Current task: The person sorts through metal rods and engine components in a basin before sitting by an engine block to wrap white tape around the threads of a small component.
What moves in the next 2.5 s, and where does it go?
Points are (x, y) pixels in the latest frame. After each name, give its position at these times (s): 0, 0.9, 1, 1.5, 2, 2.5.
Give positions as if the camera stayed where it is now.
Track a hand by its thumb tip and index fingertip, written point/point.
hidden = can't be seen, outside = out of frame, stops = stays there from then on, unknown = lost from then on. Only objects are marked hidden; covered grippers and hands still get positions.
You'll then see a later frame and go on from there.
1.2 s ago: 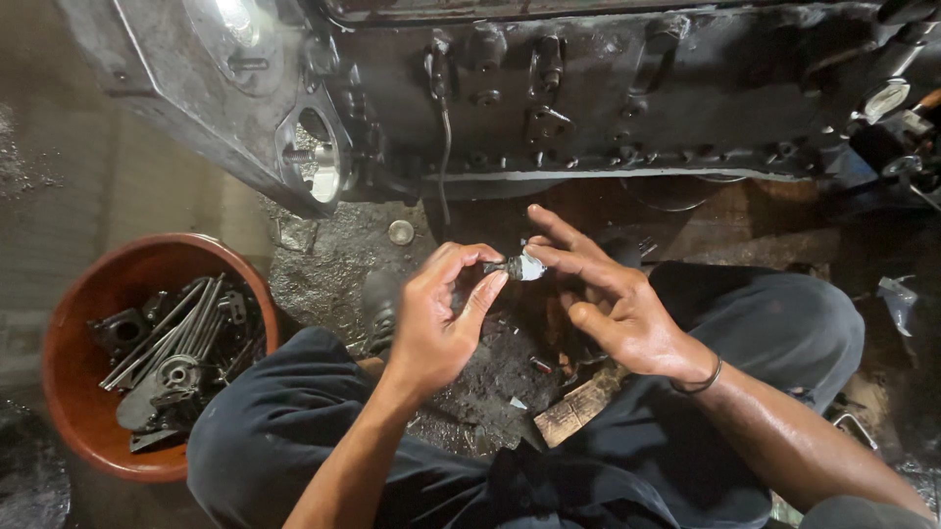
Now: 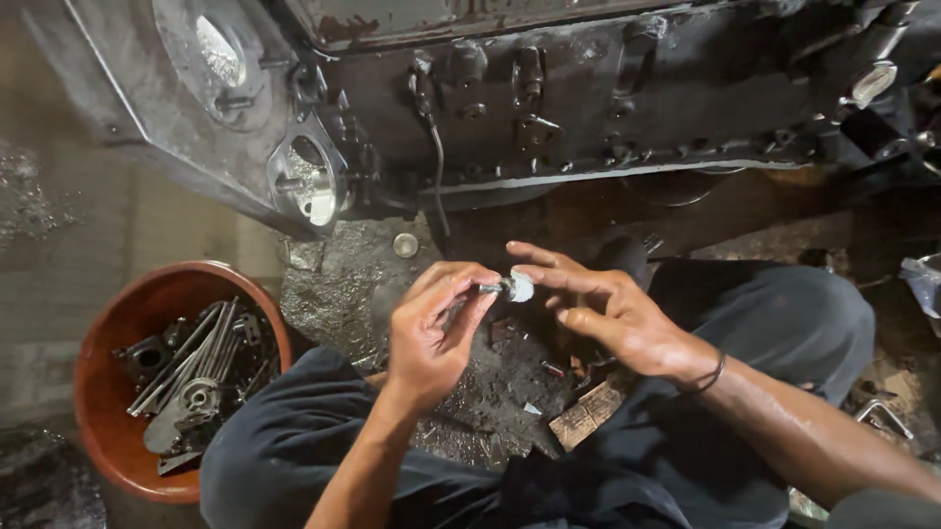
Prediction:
small threaded metal fitting with white tape: (512, 287) (512, 273) (512, 273) (514, 277) (521, 280) (509, 266)
right hand: (563, 314)/(524, 274) (577, 334)/(522, 271) (582, 327)/(524, 273) (576, 313)/(525, 258) (580, 303)/(530, 259) (589, 297)/(546, 267)

